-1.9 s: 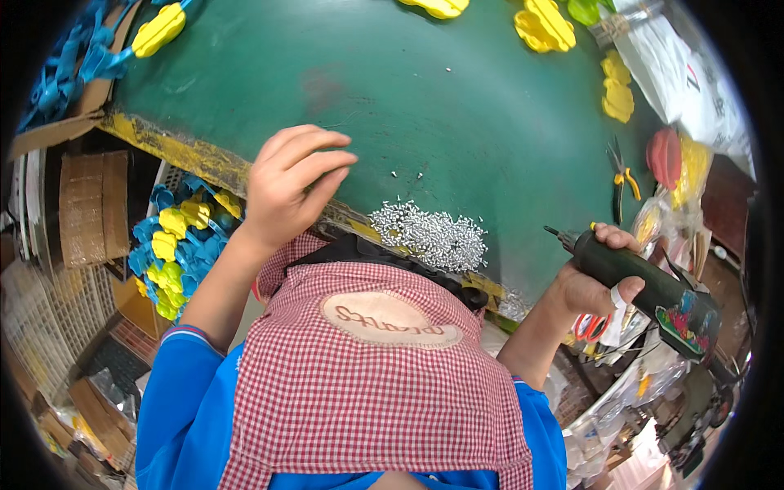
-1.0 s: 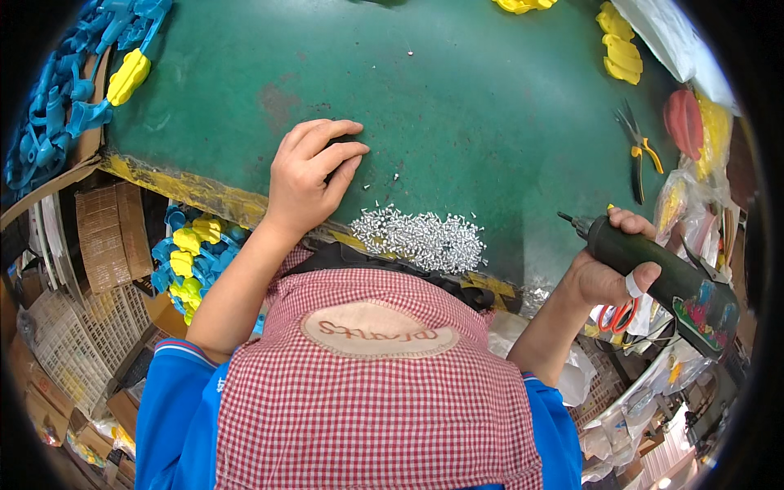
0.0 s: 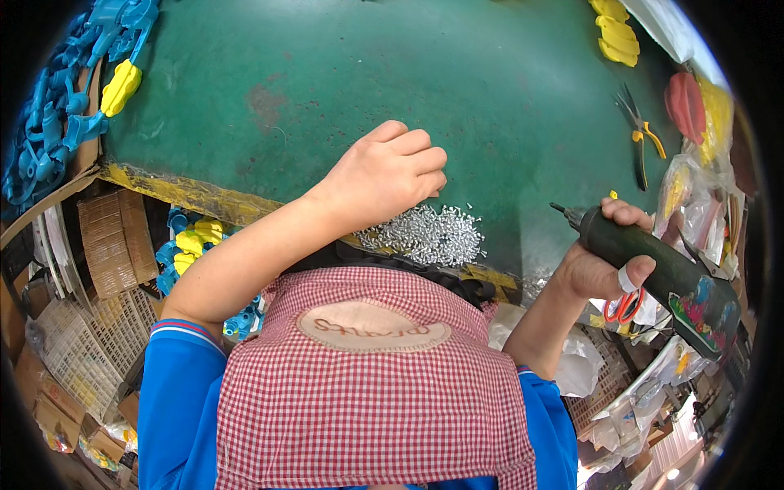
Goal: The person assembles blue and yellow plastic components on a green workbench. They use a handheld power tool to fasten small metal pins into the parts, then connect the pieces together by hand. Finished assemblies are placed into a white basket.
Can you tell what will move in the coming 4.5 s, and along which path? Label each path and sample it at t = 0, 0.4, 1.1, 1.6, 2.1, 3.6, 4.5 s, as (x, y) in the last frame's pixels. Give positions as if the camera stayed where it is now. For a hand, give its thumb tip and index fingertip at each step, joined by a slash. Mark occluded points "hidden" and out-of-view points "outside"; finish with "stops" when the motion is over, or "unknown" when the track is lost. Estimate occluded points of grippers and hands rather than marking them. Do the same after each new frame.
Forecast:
black electric screwdriver: (655, 267) (662, 259) (662, 240) (663, 228) (601, 269) (582, 299) (602, 249)
blue and yellow toy assembly: (120, 87) (120, 87) (120, 87) (132, 73) (382, 141) stops
left hand: (423, 190)/(424, 184) (263, 259)/(261, 247) (308, 89)/(318, 90) (147, 77)/(123, 57) (261, 487)/outside (411, 228)/(409, 216) (416, 246)/(421, 230)
right hand: (648, 265)/(672, 209) (658, 253)/(660, 198) (653, 234)/(636, 188) (654, 223)/(627, 182) (559, 320)/(598, 155) (561, 390)/(612, 164) (570, 336)/(646, 98)

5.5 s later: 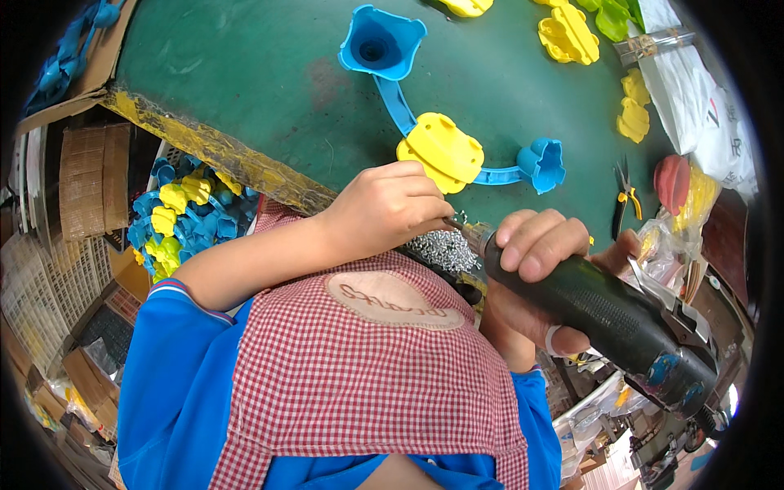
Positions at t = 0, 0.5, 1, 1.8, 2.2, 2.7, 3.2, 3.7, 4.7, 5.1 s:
black electric screwdriver: (603, 312) (601, 309) (600, 293) (603, 319) (604, 327) (598, 246) (615, 251) (558, 262) (657, 261) (655, 317)
blue and yellow toy assembly: (441, 152) (449, 147) (452, 158) (444, 154) (444, 154) (442, 153) (444, 152) (448, 151) (169, 221) (172, 204)
left hand: (444, 229)/(441, 214) (448, 213)/(463, 189) (433, 170)/(455, 155) (432, 229)/(436, 220) (427, 225)/(435, 216) (407, 148)/(404, 140) (418, 169)/(422, 157) (447, 173)/(414, 140) (169, 236)/(181, 221) (194, 203)/(177, 198)
right hand: (578, 379)/(648, 219) (571, 374)/(648, 227) (558, 329)/(612, 192) (576, 392)/(646, 234) (562, 388)/(640, 220) (545, 327)/(632, 133) (574, 347)/(647, 146) (497, 339)/(607, 159) (657, 264)/(643, 225) (649, 327)/(653, 384)

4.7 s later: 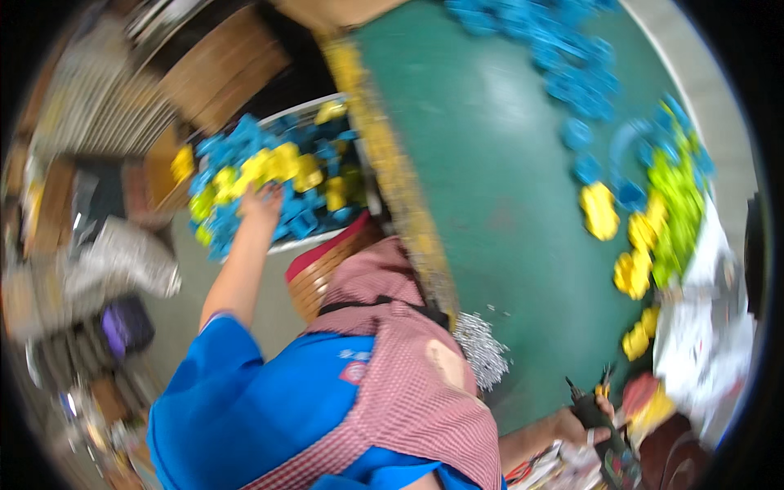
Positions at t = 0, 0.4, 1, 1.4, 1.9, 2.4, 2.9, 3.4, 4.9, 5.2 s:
black electric screwdriver: (605, 435) (589, 469) (598, 468) stops
blue and yellow toy assembly: (257, 171) (274, 162) hidden hidden hidden hidden hidden hidden hidden hidden
white printed sack: (701, 312) (701, 312) (701, 312) (720, 354) hidden (723, 355) (724, 356) (729, 343) (712, 332) (712, 332)
gray hammer-shaped weight with metal handle: (717, 294) (717, 294) (717, 294) (717, 294) (726, 257) (734, 272) (726, 190) hidden (718, 246) (718, 246)
yellow plastic plate: hidden hidden hidden hidden (680, 329) (668, 309) (666, 313) (617, 276) hidden hidden
bunch of yellow plastic plates: hidden hidden hidden hidden hidden hidden (699, 305) (690, 273) (628, 286) (624, 251)
left hand: (246, 182)/(264, 180) (289, 179)/(279, 161) (394, 163)/(409, 148) (555, 271)/(570, 277) (687, 292)/(700, 280) (713, 275)/(714, 265) (745, 278)/(745, 268) unknown
right hand: (607, 433)/(608, 408) (585, 472)/outside (662, 297)/(677, 313) (653, 366)/(645, 378) (732, 339)/(729, 327) (673, 308)/(683, 306) (671, 320)/(681, 321) (680, 254)/(685, 256) (644, 287)/(649, 287) (619, 248)/(636, 240)

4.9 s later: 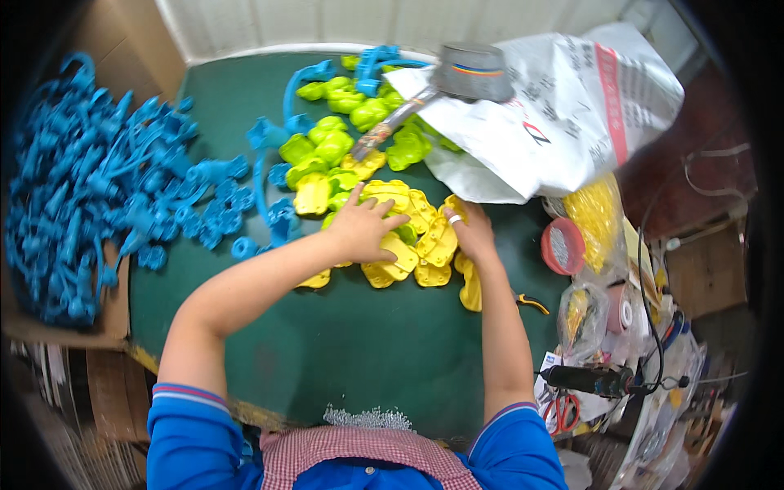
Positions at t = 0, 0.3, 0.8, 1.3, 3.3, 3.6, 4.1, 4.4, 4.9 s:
curved blue plastic arm: (260, 190) (260, 190) (245, 185) (339, 209) (252, 327) (254, 340) (279, 354) (263, 368) (254, 384)
yellow plastic plate: (315, 278) (315, 278) (315, 278) (273, 285) (278, 331) (283, 338) (315, 356) (288, 366) (271, 380)
lime green plastic shell: hidden hidden hidden (345, 260) (345, 260) (345, 260) (345, 260) (324, 268) (282, 344)
bunch of yellow plastic plates: (435, 230) (377, 239) (379, 223) stops
left hand: (392, 255)/(406, 216) (330, 269)/(339, 233) (272, 219)/(262, 211) (249, 306)/(244, 289) (275, 350)/(250, 318) (254, 348)/(260, 339) (285, 363)/(291, 357) (262, 375)/(266, 363) (237, 385)/(251, 378)
right hand: (445, 211)/(456, 196) (375, 241)/(381, 213) (303, 223)/(302, 215) (351, 260)/(346, 249) (299, 368)/(312, 388) (337, 263)/(350, 241) (361, 242)/(362, 215) (334, 280)/(319, 243) (296, 357)/(273, 336)

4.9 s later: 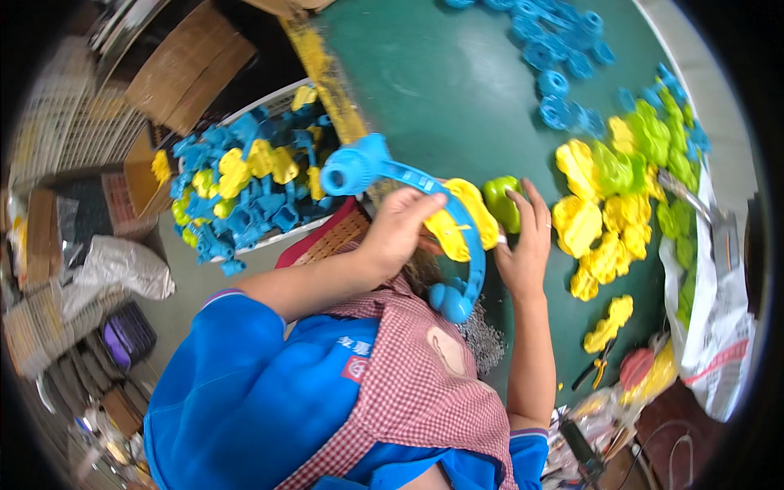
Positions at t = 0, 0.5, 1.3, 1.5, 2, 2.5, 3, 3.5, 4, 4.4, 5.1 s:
curved blue plastic arm: (453, 208) (451, 178) (397, 89) (399, 89) (413, 73) stops
yellow plastic plate: (463, 219) (500, 185) (400, 82) (402, 84) (427, 70) stops
curved blue plastic arm: hidden hidden (535, 1) (535, 1) (587, 50) (630, 236) (668, 272) (616, 229) (585, 208) (543, 183) (506, 180)
yellow plastic plate: hidden hidden hidden hidden hidden (611, 249) (596, 224) (564, 264) (565, 215) (555, 216) (519, 202)
lime green plastic shell: hidden hidden hidden hidden hidden (613, 172) (613, 172) (613, 172) (613, 172) (613, 172) (560, 225)
left hand: (440, 192)/(454, 199) (464, 171)/(489, 179) (375, 75)/(352, 54) (384, 90)/(346, 56) (534, 125)/(525, 74) (609, 215)/(628, 215) (588, 235)/(606, 222) (554, 264)/(596, 238) (574, 222)/(577, 178) (557, 209)/(567, 190) (519, 187)/(517, 174)
right hand: (497, 225)/(513, 191) (489, 245)/(529, 209) (567, 86)/(586, 54) (577, 27)/(595, 8) (630, 147)/(660, 143) (631, 278)/(634, 253) (619, 301)/(611, 295) (578, 280)/(591, 286) (552, 270)/(537, 273) (530, 255)/(510, 260) (541, 247)/(587, 195)

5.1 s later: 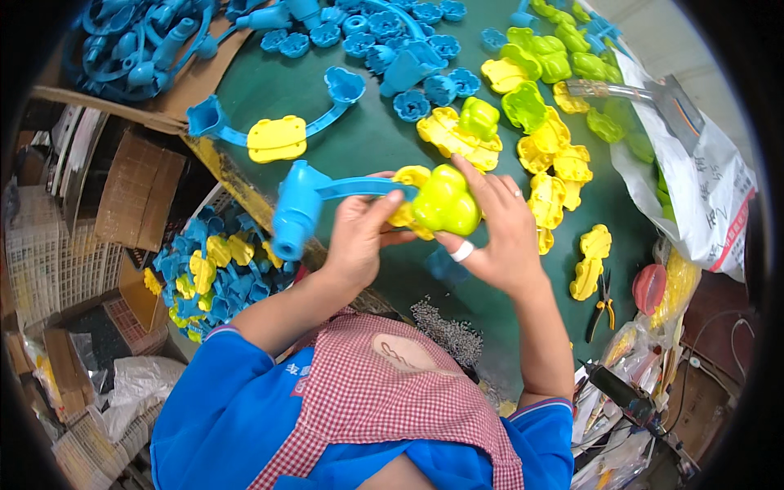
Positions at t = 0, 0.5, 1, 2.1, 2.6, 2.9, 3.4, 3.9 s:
curved blue plastic arm: (390, 186) (390, 184) (363, 182) (296, 146) stops
yellow plastic plate: (412, 200) (434, 177) (387, 187) (297, 144) stops
lime green plastic shell: (446, 202) (447, 205) (417, 204) hidden hidden hidden hidden hidden
curved blue plastic arm: (398, 15) (398, 15) (398, 15) (454, 88) (584, 193) (569, 194) (536, 180) (541, 192)
yellow plastic plate: (492, 189) (492, 189) (492, 189) hidden (491, 197) (472, 212) (472, 230) (445, 241)
left hand: (395, 188)/(398, 176) (394, 178)/(421, 170) (404, 207)/(410, 178) (428, 218)/(416, 147) (482, 195)/(489, 181) (460, 218)/(463, 203) (475, 231)/(475, 216) (440, 259)/(460, 217)
right hand: (444, 230)/(463, 158) (439, 237)/(473, 187) (426, 258)/(436, 180) (396, 256)/(411, 223) (555, 258)/(545, 254) (543, 254)/(531, 252) (484, 237)/(502, 243) (503, 245)/(507, 250)

